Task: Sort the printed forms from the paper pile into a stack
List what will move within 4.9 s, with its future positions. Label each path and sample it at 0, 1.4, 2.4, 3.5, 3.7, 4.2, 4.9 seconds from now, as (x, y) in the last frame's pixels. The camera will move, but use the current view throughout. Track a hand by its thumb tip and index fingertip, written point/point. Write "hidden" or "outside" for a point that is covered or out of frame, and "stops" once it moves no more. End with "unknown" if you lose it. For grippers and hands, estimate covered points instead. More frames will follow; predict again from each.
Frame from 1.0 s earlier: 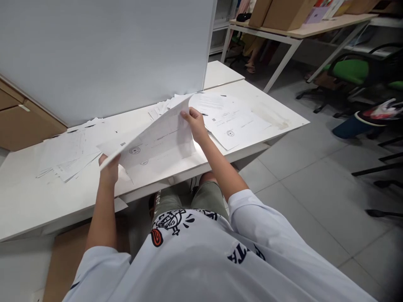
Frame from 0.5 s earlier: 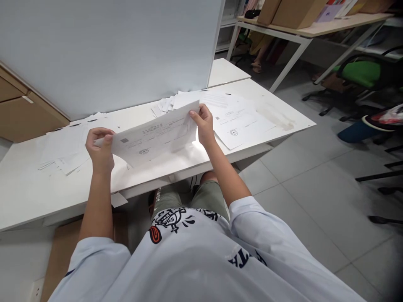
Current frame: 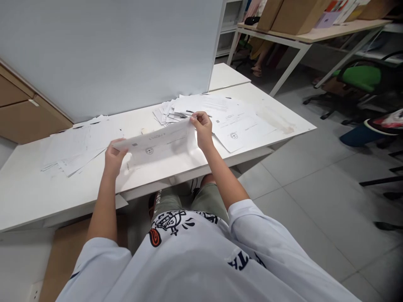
stamped printed form set: (157, 143) (154, 152) (180, 150) (181, 151) (192, 147) (92, 136) (83, 143)
left hand: (128, 146)/(122, 140) (124, 152)/(120, 151) (143, 149)/(143, 137) (147, 150)/(150, 139) (149, 150)/(151, 140) (152, 154)/(153, 144) (147, 148)/(151, 138)
right hand: (191, 115)/(192, 116) (191, 134)/(193, 135) (198, 136)/(200, 135) (203, 137)/(204, 138) (217, 136)/(222, 138) (123, 123)/(123, 123) (138, 130)/(136, 119)

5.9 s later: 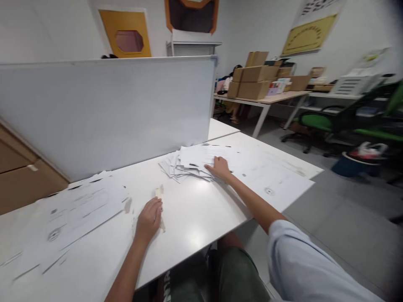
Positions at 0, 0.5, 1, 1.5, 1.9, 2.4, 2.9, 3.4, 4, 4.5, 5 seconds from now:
wide stamped printed form: (274, 181) (274, 181) (278, 178) (266, 215) (240, 216) (238, 211) (236, 209) (228, 207) (227, 214) (236, 222) (256, 236)
small printed text sheet: (211, 157) (220, 176) (257, 190) (227, 225) (205, 237) (206, 228) (206, 226) (210, 223) (209, 214) (213, 217) (223, 230)
left hand: (158, 207)/(163, 203) (157, 205)/(162, 201) (158, 199)/(162, 195) (187, 223)/(188, 218) (192, 231)/(190, 221) (213, 247)/(206, 238) (222, 242)/(218, 238) (214, 250)/(224, 261) (218, 212)/(213, 195) (223, 219)/(218, 202) (233, 236)/(227, 216)
right hand: (204, 163)/(212, 158) (228, 180)/(215, 173) (274, 209)/(258, 191) (225, 234)/(215, 225) (217, 259)/(206, 232) (214, 237)/(212, 216) (212, 228)/(215, 208) (242, 220)/(239, 204) (254, 218)/(243, 206) (276, 269)/(257, 246) (252, 260)/(239, 241)

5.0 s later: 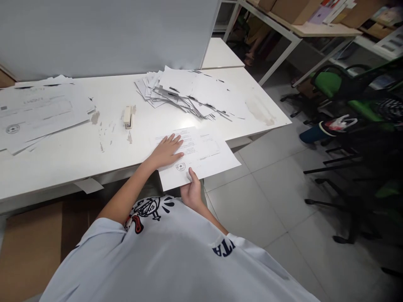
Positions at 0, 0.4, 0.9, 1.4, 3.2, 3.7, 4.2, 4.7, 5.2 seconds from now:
wide stamped printed form: (198, 154) (198, 149) (192, 145) (181, 138) (195, 117) (51, 94) (17, 130) (30, 129) (23, 110)
small printed text sheet: (178, 151) (180, 154) (169, 152) (155, 148) (157, 133) (23, 104) outside outside outside
small cream stapler: (128, 117) (128, 117) (127, 120) (127, 123) (127, 129) (125, 120) stops
left hand: (184, 155)/(185, 143) (183, 159)/(184, 143) (140, 123)/(141, 113) (128, 132)/(134, 121) (122, 135)/(130, 122) (125, 128)/(125, 123) (134, 128)/(130, 122) (125, 126)/(128, 126) (124, 123)/(125, 122)
right hand: (190, 168)/(187, 159) (187, 163)/(187, 157) (180, 160)/(183, 155) (167, 154)/(170, 150) (167, 146)/(176, 144) (53, 119)/(63, 118) (31, 136)/(35, 143) (58, 131)/(59, 124) (100, 89)/(96, 79)

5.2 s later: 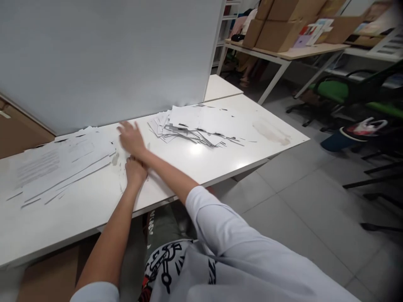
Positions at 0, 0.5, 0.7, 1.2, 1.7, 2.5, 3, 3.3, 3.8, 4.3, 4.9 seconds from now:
wide black-edged form: hidden (221, 123) (224, 126) (224, 127) (221, 129) (196, 172) (191, 171) (194, 172) stops
small printed text sheet: hidden hidden hidden (215, 122) (210, 124) (204, 155) (222, 172) (193, 172) (184, 169) stops
left hand: (144, 160)/(144, 158) (143, 159)/(143, 158) (143, 159)/(143, 158) (143, 159)/(142, 158) (144, 161)/(144, 159) (176, 174)/(178, 168) (172, 172)/(169, 165) (165, 169)/(169, 169) (168, 170)/(169, 168) (166, 169)/(169, 170) (165, 172)/(165, 169)
right hand: (125, 134)/(121, 127) (201, 132)/(205, 126) (202, 134)/(216, 128) (213, 135)/(213, 137) (209, 140)/(206, 139) (230, 162)/(229, 158) (239, 181)/(236, 186) (209, 173)/(208, 177) (198, 168)/(201, 176) stops

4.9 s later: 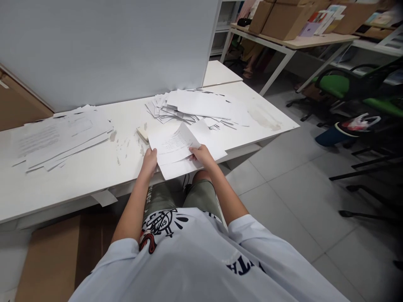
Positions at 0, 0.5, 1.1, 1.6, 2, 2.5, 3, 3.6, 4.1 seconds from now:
wide black-edged form: (186, 149) (185, 153) (180, 149) (183, 151) (181, 152) (194, 154) (127, 107) (64, 133) (64, 133)
small printed text sheet: (175, 145) (174, 150) (170, 146) (171, 146) (169, 147) (178, 156) hidden hidden hidden
left hand: (158, 149)/(158, 147) (155, 157)/(148, 147) (150, 150)/(136, 134) (147, 146)/(152, 140) (147, 147)/(150, 137) (134, 142)/(133, 137) (155, 147)/(150, 137) (151, 147)/(149, 138) (149, 140)/(147, 131)
right hand: (190, 149)/(190, 154) (188, 150)/(190, 156) (183, 145)/(185, 153) (184, 146)/(185, 152) (192, 152)/(201, 134) (196, 171)/(188, 162) (108, 109)/(113, 108) (66, 148)/(68, 153) (143, 105)/(144, 112)

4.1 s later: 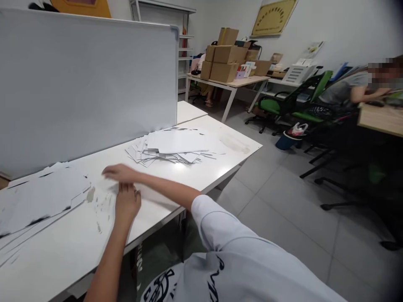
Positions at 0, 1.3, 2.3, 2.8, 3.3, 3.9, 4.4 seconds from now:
wide black-edged form: hidden (162, 153) (211, 178) (244, 173) (196, 190) (190, 187) (188, 184)
white sheets with printed table: hidden (157, 157) (172, 193) (180, 190) (165, 208) hidden hidden
left hand: (137, 191)/(133, 181) (136, 199)/(136, 188) (158, 203)/(164, 200) (161, 204)/(165, 201) (162, 204)/(165, 202) (158, 200)/(160, 196) (159, 202)/(162, 195)
right hand: (127, 157)/(128, 163) (170, 159)/(168, 163) (220, 195)/(211, 190) (259, 188)/(258, 188) (208, 202)/(208, 195) (194, 195)/(200, 190) (209, 185)/(207, 182)

